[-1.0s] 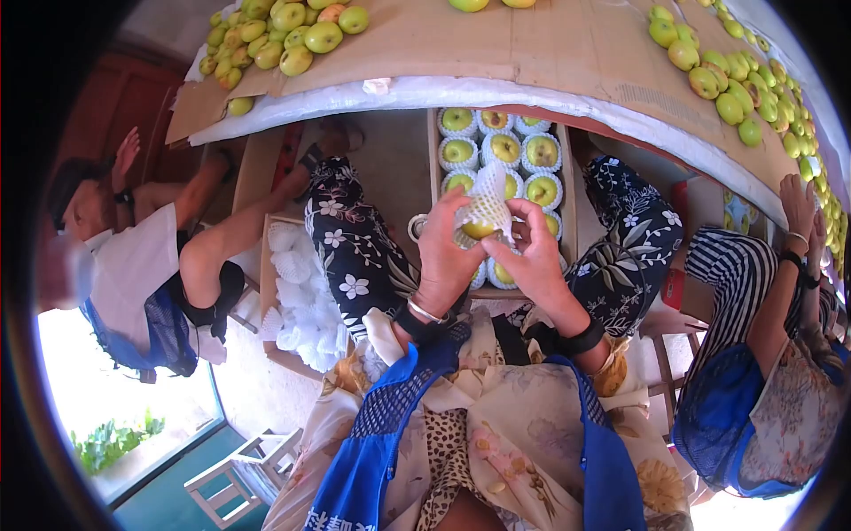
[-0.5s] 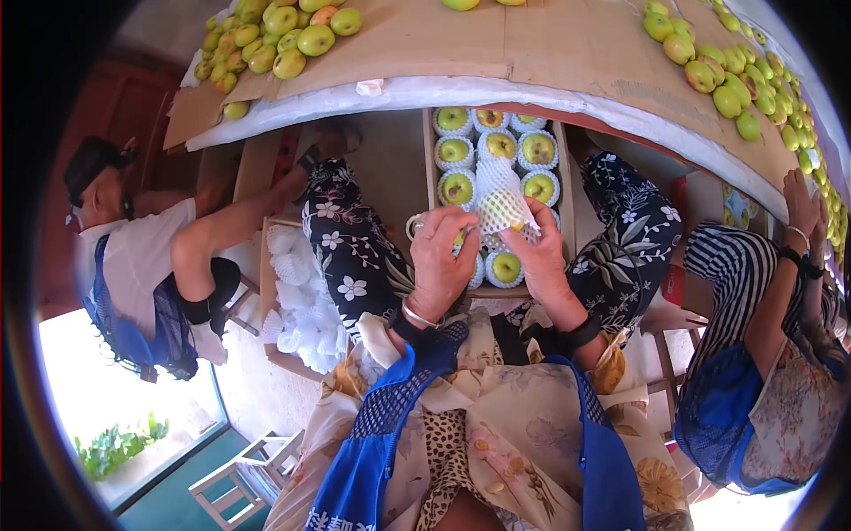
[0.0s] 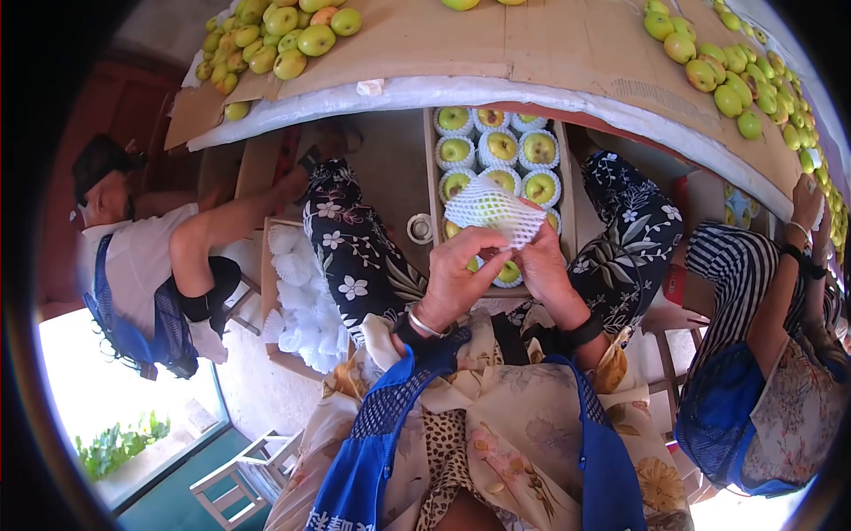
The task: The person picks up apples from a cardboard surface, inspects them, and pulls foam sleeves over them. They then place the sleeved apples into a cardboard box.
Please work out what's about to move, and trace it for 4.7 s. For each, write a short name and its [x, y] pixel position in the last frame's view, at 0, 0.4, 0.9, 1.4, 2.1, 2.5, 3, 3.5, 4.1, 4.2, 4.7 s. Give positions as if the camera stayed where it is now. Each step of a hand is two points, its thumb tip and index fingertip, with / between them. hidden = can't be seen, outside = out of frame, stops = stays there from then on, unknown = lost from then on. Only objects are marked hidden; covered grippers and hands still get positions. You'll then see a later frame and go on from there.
yellow-green apple: [497, 214] [495, 225] [469, 234] [458, 235] [468, 241] [442, 228] [456, 235] [443, 242] [452, 233] [455, 236] [466, 237]
white foam net sleeve: [493, 212] [498, 225] [469, 232] [455, 233] [474, 242] [442, 226] [457, 231] [447, 240] [456, 228] [461, 230] [466, 237]
left hand: [503, 255]/[501, 242] [444, 189]/[454, 177] [442, 205]/[467, 199] [426, 203]/[463, 195] [439, 204]/[471, 203] [410, 196]/[446, 182] [418, 212]/[446, 197] [404, 208]/[447, 195] [423, 206]/[456, 199] [426, 208]/[456, 203] [450, 220]/[460, 215]
right hand: [506, 232]/[516, 202] [509, 237]/[509, 209] [497, 253]/[503, 206] [485, 253]/[482, 227] [473, 253]/[481, 207] [485, 260]/[505, 175] [439, 279]/[468, 185] [438, 272]/[452, 205] [485, 264]/[493, 207] [506, 247]/[506, 210] [463, 254]/[472, 211]

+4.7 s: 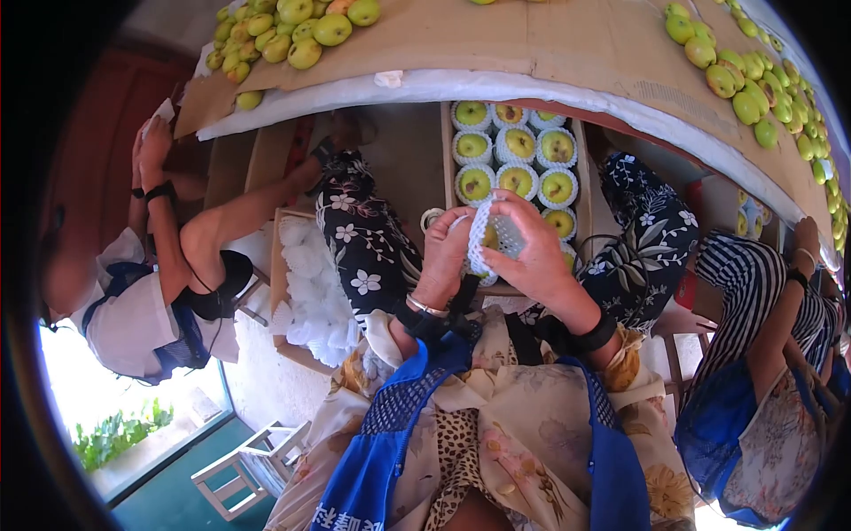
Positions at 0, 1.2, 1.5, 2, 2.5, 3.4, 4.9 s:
yellow-green apple: [487, 236] [473, 239] [469, 227] [466, 221] [479, 226] [498, 248] [490, 244]
white foam net sleeve: [487, 236] [471, 247] [468, 235] [466, 228] [476, 234] [495, 257] [487, 247]
left hand: [470, 217]/[479, 213] [450, 210]/[482, 203] [437, 207]/[466, 206] [428, 207]/[457, 200] [441, 206]/[471, 195] [479, 215]/[504, 216] [469, 213]/[492, 213]
right hand: [484, 254]/[495, 210] [511, 249]/[504, 227] [501, 257]/[497, 231] [490, 247]/[499, 234] [479, 279]/[515, 197] [484, 270]/[498, 208] [475, 276]/[494, 206]

